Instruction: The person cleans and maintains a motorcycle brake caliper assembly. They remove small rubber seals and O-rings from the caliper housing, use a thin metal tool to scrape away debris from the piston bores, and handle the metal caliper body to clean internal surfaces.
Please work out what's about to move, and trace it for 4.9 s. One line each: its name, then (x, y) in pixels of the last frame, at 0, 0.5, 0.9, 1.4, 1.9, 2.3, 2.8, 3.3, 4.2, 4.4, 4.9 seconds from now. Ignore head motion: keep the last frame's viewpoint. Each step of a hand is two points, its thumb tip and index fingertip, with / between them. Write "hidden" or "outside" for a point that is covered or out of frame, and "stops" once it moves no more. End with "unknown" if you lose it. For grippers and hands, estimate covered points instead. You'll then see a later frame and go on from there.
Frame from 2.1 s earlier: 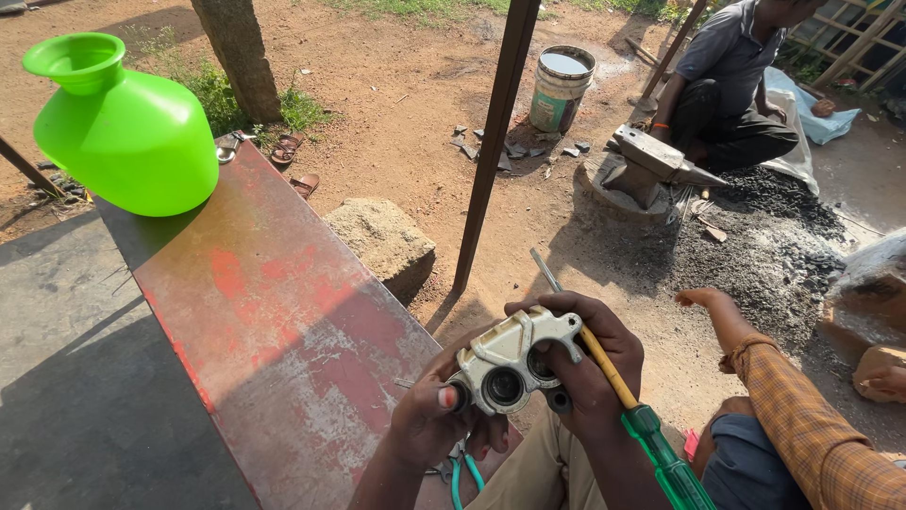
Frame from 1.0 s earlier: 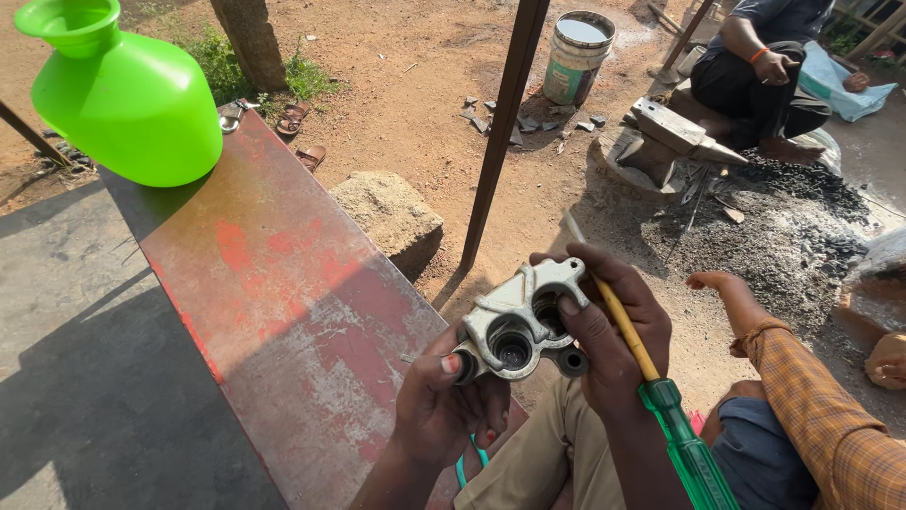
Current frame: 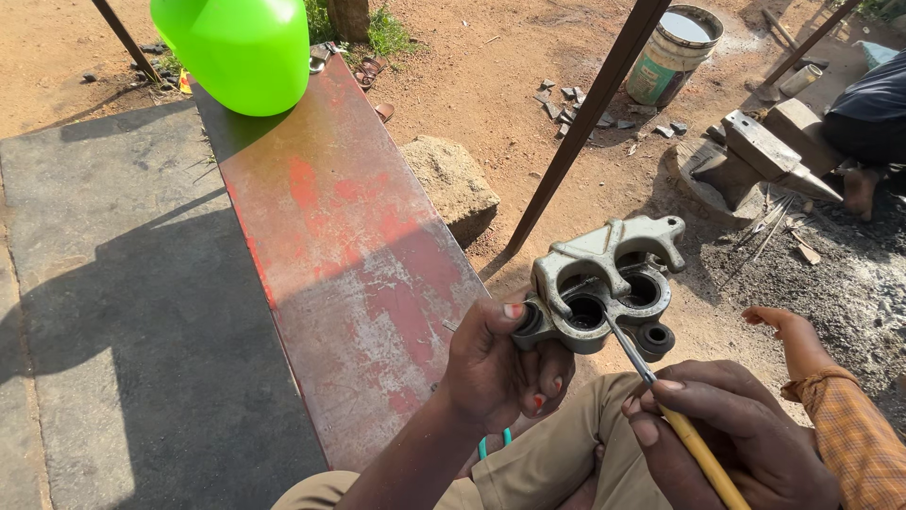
silver brake caliper: (597, 285) (592, 278) (585, 273) (589, 277) (590, 278) (594, 281) (594, 287) (584, 287) (570, 289) (575, 285) (575, 281)
screwdriver with yellow shaft and green handle: (708, 465) (680, 479) (643, 480) (653, 480) (668, 473) (692, 472) (708, 472) (670, 486) (631, 479) (664, 478) (716, 449)
left hand: (514, 302)/(577, 314) (505, 306)/(569, 284) (495, 299)/(563, 299) (500, 300)/(563, 292) (503, 300)/(566, 291) (507, 306)/(569, 296) (507, 313)/(568, 302) (493, 321)/(555, 309) (476, 322)/(543, 314) (482, 319)/(543, 315) (491, 316)/(548, 306)
right hand: (643, 416)/(655, 388) (610, 428)/(617, 394) (577, 419)/(586, 389) (579, 398)/(586, 375) (579, 393)/(583, 368) (585, 392)/(583, 364) (608, 411)/(606, 391) (586, 420)/(587, 386) (558, 401)/(557, 378) (570, 401)/(566, 376) (581, 392)/(568, 366)

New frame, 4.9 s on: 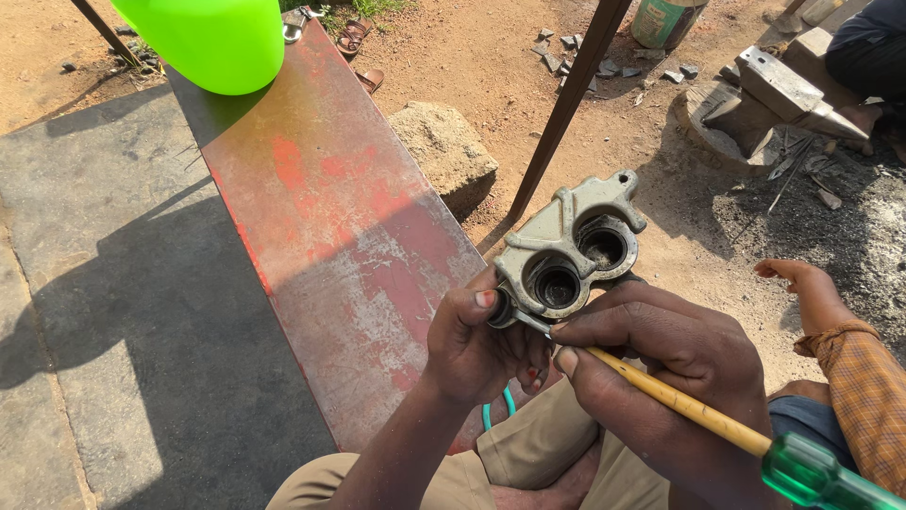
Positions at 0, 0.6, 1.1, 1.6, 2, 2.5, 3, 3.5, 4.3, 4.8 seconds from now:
silver brake caliper: (569, 249) (583, 250) (584, 245) (579, 239) (549, 243) (545, 236) (552, 236) (550, 233) (577, 235) (586, 232)
screwdriver with yellow shaft and green handle: (722, 424) (739, 391) (734, 426) (767, 413) (744, 430) (730, 426) (737, 431) (718, 430) (740, 424) (721, 432)
left hand: (481, 292)/(543, 277) (502, 287)/(559, 282) (504, 271)/(559, 292) (494, 258)/(558, 296) (468, 273)/(526, 288) (459, 267)/(527, 291) (464, 271)/(529, 284) (459, 271)/(529, 286) (472, 259)/(542, 300) (481, 258)/(545, 299)
right hand: (576, 369)/(562, 342) (583, 349)/(576, 327) (616, 372)/(605, 328) (631, 353)/(619, 309) (592, 354)/(588, 327) (590, 343)/(589, 302) (582, 353)/(591, 325) (592, 352)/(587, 313) (606, 351)/(619, 320) (578, 337)/(581, 323)

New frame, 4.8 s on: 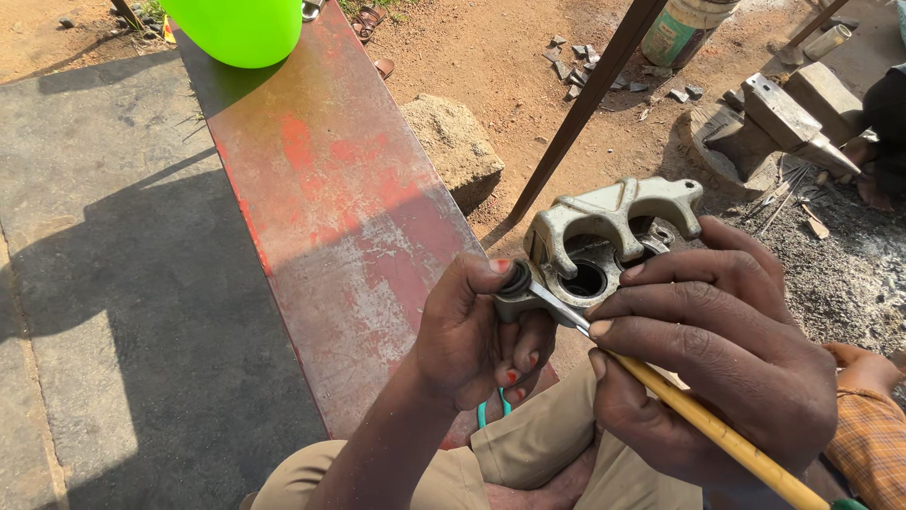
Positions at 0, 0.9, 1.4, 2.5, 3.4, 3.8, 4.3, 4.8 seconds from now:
silver brake caliper: (602, 241) (595, 245) (604, 251) (609, 252) (574, 231) (576, 230) (581, 230) (613, 278)
screwdriver with yellow shaft and green handle: (739, 450) (745, 421) (766, 441) (819, 444) (777, 435) (756, 436) (756, 442) (840, 438)
left hand: (493, 258)/(556, 305) (498, 255)/(547, 309) (514, 267)/(562, 295) (563, 316)/(527, 226) (492, 280)/(552, 282) (486, 281)/(552, 276) (499, 289)/(554, 252) (553, 339)/(520, 221)
right hand: (594, 346)/(601, 332) (583, 350)/(589, 314) (614, 375)/(616, 345) (787, 385)/(769, 356) (675, 377)/(674, 364) (655, 382)/(653, 360) (651, 384)/(649, 357) (693, 387)/(695, 364)

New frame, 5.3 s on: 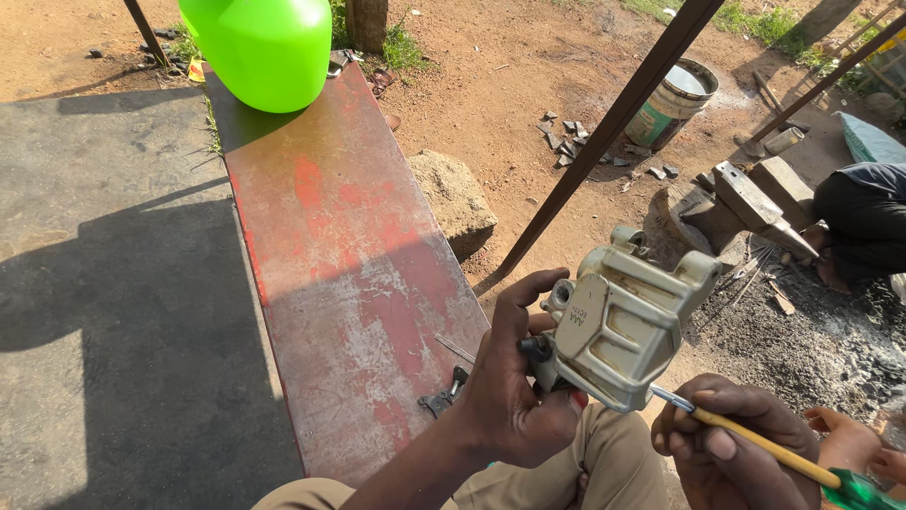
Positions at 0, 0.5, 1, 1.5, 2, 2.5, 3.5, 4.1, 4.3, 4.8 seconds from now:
silver brake caliper: (624, 320) (573, 325) (550, 316) (553, 332) (582, 329) (585, 332) (589, 338) (604, 352) (603, 348) (605, 343)
screwdriver with yellow shaft and green handle: (793, 460) (755, 491) (664, 493) (651, 495) (719, 492) (641, 498) (605, 503) (645, 498) (649, 498) (654, 492)
left hand: (563, 389)/(552, 274) (527, 392)/(539, 286) (476, 370)/(538, 366) (497, 395)/(532, 298) (547, 394)/(536, 290) (545, 393)/(547, 295) (546, 397)/(549, 303) (554, 404)/(555, 307) (544, 401)/(552, 305) (546, 390)/(553, 301)
right hand: (715, 430)/(704, 401) (658, 434)/(652, 408) (608, 454)/(612, 426) (616, 480)/(600, 433) (618, 444)/(614, 421) (597, 469)/(596, 440) (580, 489)/(583, 467) (630, 491)/(623, 452) (632, 497)/(619, 456) (641, 501)/(628, 456)

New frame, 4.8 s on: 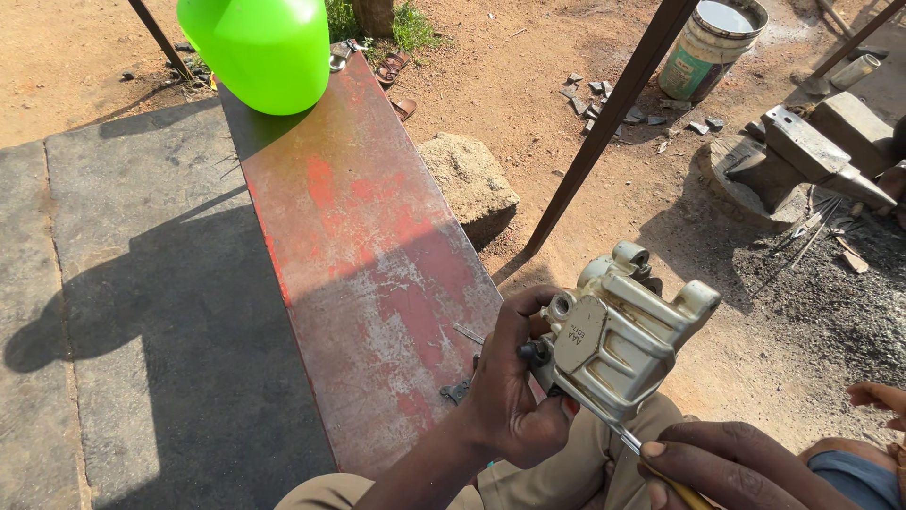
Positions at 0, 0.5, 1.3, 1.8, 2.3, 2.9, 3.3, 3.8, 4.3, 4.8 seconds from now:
silver brake caliper: (621, 336) (637, 344) (626, 331) (639, 335) (634, 328) (640, 336) (631, 327) (626, 329) (621, 331) (619, 331)
screwdriver with yellow shaft and green handle: (685, 492) (704, 489) (757, 482) (740, 487) (744, 489) (733, 487) (759, 485) (758, 485) (747, 493) (744, 492)
left hand: (559, 387)/(564, 293) (571, 383)/(561, 295) (569, 395)/(570, 294) (573, 404)/(578, 299) (577, 402)/(575, 296) (585, 400)/(576, 296) stops
right hand: (672, 500)/(655, 453) (664, 464)/(657, 441) (674, 471)/(660, 433) (675, 453)/(667, 431) (709, 471)/(702, 436) (681, 470)/(678, 439) (685, 455)/(674, 437) (669, 458)/(663, 438) (656, 454)/(654, 447) (654, 448)/(653, 446)

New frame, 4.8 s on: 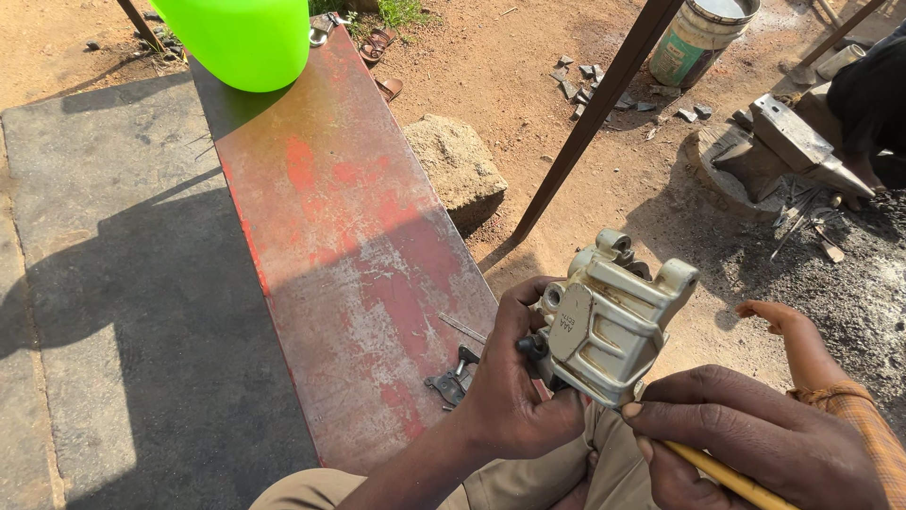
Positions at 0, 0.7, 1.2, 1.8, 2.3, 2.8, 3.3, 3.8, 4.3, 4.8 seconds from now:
silver brake caliper: (609, 320) (614, 308) (596, 298) (623, 310) (639, 306) (637, 302) (629, 301) (618, 309) (631, 299) (610, 309)
screwdriver with yellow shaft and green handle: (733, 480) (734, 481) (737, 458) (697, 467) (708, 466) (718, 470) (747, 468) (741, 453) (774, 433) (828, 499)
left hand: (580, 391)/(560, 284) (584, 385)/(565, 277) (563, 385)/(560, 276) (607, 385)/(566, 271) (621, 386)/(581, 271) (616, 382)/(575, 268) (608, 382)/(568, 267) (611, 379)/(565, 270) (605, 375)/(569, 271) (597, 382)/(550, 274)
right hand: (644, 438)/(643, 436) (705, 458)/(685, 426) (663, 425)/(667, 397) (652, 426)/(660, 416) (664, 431)/(675, 422) (657, 419)/(666, 423) (655, 414)/(656, 421) (642, 407)/(650, 403) (661, 405)/(661, 379) (658, 427)/(680, 409)

